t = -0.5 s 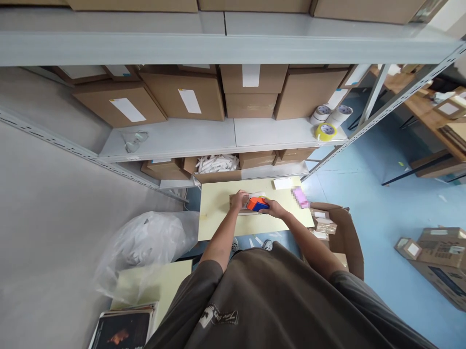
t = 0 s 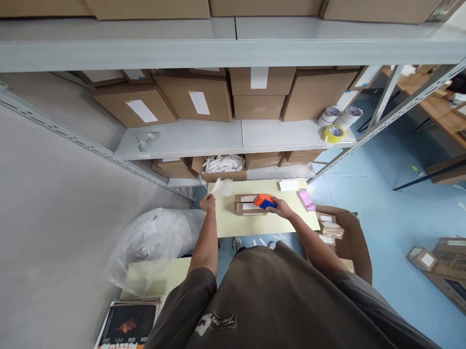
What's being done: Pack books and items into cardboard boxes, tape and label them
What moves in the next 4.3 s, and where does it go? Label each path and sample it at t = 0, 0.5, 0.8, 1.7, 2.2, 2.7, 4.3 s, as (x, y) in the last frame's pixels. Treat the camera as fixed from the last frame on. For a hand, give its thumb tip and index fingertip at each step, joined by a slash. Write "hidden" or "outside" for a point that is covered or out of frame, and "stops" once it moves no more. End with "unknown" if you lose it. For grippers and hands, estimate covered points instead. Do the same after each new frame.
white paper scrap: (222, 188) (183, 210) (183, 210) hidden hidden hidden hidden
right hand: (266, 209)/(268, 201) (259, 208)/(261, 202) (258, 207)/(261, 204) (262, 204)/(270, 203) (257, 203)/(265, 201) (259, 204)/(268, 201) (255, 205)/(265, 201)

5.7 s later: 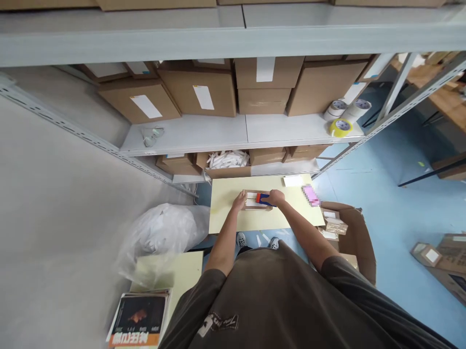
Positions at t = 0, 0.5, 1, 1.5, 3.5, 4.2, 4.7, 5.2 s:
small cardboard box: hidden (276, 202) (275, 201) hidden (263, 185) (261, 191) stops
orange and blue tape dispenser: (264, 199) (285, 203) (320, 206) (276, 194) (290, 207) stops
right hand: (262, 200)/(270, 198) (283, 204)/(292, 202) (318, 207)/(328, 208) (271, 195)/(282, 195) (267, 197)/(267, 197) (279, 202)/(282, 195) (295, 188)/(296, 180) (291, 191)/(288, 183)

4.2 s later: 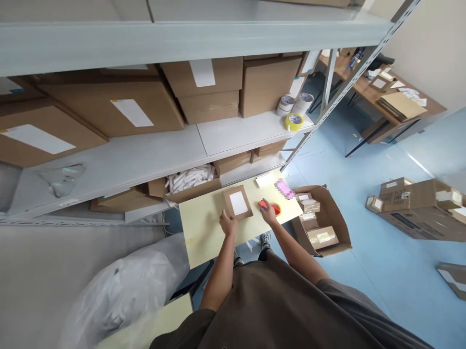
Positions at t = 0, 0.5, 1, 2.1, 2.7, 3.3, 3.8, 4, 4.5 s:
folded strip of white labels: (265, 179) (265, 179) (262, 179) (256, 185) (257, 187) (267, 185) (266, 183) (269, 183) (277, 188)
white shipping label: hidden hidden hidden hidden hidden hidden (255, 181) (255, 182) (262, 194)
left hand: (231, 216)/(224, 209) (258, 186)/(254, 183) (256, 182)/(254, 182) (247, 183)/(242, 188) (250, 184)/(246, 184) (279, 193)/(265, 174) (249, 184)/(246, 180) (243, 187)/(235, 180) (267, 184)/(266, 185)
right hand: (260, 209)/(260, 200) (271, 188)/(269, 179) (267, 191)/(263, 184) (264, 180)/(265, 182) (268, 181)/(265, 181) (266, 179)/(264, 178) (268, 177)/(268, 179) (271, 178)/(271, 180) (271, 183)/(271, 185)

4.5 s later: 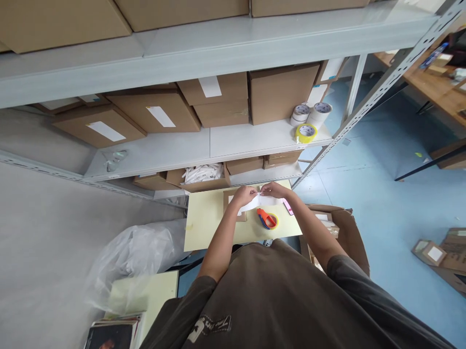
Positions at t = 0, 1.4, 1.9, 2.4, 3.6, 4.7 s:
folded strip of white labels: (270, 201) (266, 191) stops
white shipping label: (250, 204) (232, 210) (219, 206) (203, 203) (219, 225) (219, 223)
left hand: (258, 195)/(258, 195) (231, 200)/(229, 201) (210, 197)/(215, 199) (201, 211)/(206, 206) (224, 223)/(226, 220) (221, 220)/(225, 218)
right hand: (261, 195)/(263, 196) (268, 197)/(260, 190) (221, 214)/(227, 217) (212, 217)/(216, 216) (222, 224)/(224, 223) (222, 223)/(225, 222)

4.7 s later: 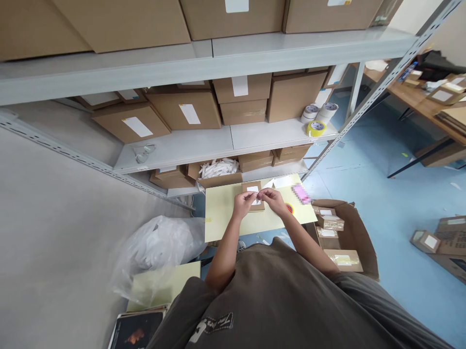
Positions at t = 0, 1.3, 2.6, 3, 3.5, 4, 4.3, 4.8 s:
white shipping label: (254, 197) (256, 197) (254, 199) (252, 197) (252, 199) (258, 195) (265, 198) (280, 199)
left hand: (257, 193)/(258, 194) (261, 195)/(262, 193) (258, 193)/(256, 194) (254, 191)/(253, 191) (255, 193)/(253, 194) (264, 194)/(262, 192) (269, 192)/(269, 193) (282, 192)/(281, 195)
right hand: (259, 195)/(260, 196) (261, 193)/(261, 195) (263, 194)/(264, 196) (265, 191)/(264, 193) (265, 192)/(265, 195) (265, 191)/(264, 194) (271, 192)/(269, 196) (289, 195)/(285, 199)

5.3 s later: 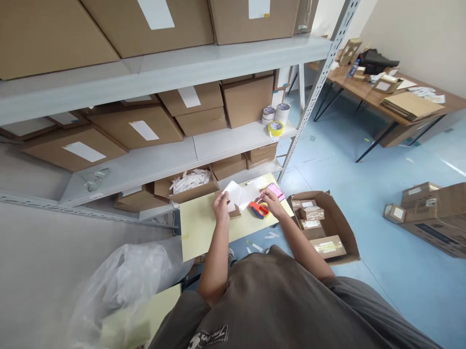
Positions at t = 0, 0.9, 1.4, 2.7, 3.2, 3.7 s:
white shipping label: (232, 194) (159, 215) (176, 201) (230, 206) stops
label backing paper: (251, 193) (191, 183) hidden hidden hidden hidden
left hand: (228, 191)/(227, 197) (154, 214)/(161, 221) (173, 202)/(177, 207) (226, 201)/(226, 202) (229, 202)/(229, 202) (227, 202)/(224, 198)
right hand: (259, 194)/(261, 197) (189, 179)/(195, 180) (198, 195)/(201, 197) (232, 210)/(237, 212) (239, 211)/(242, 208) (240, 211)/(241, 208)

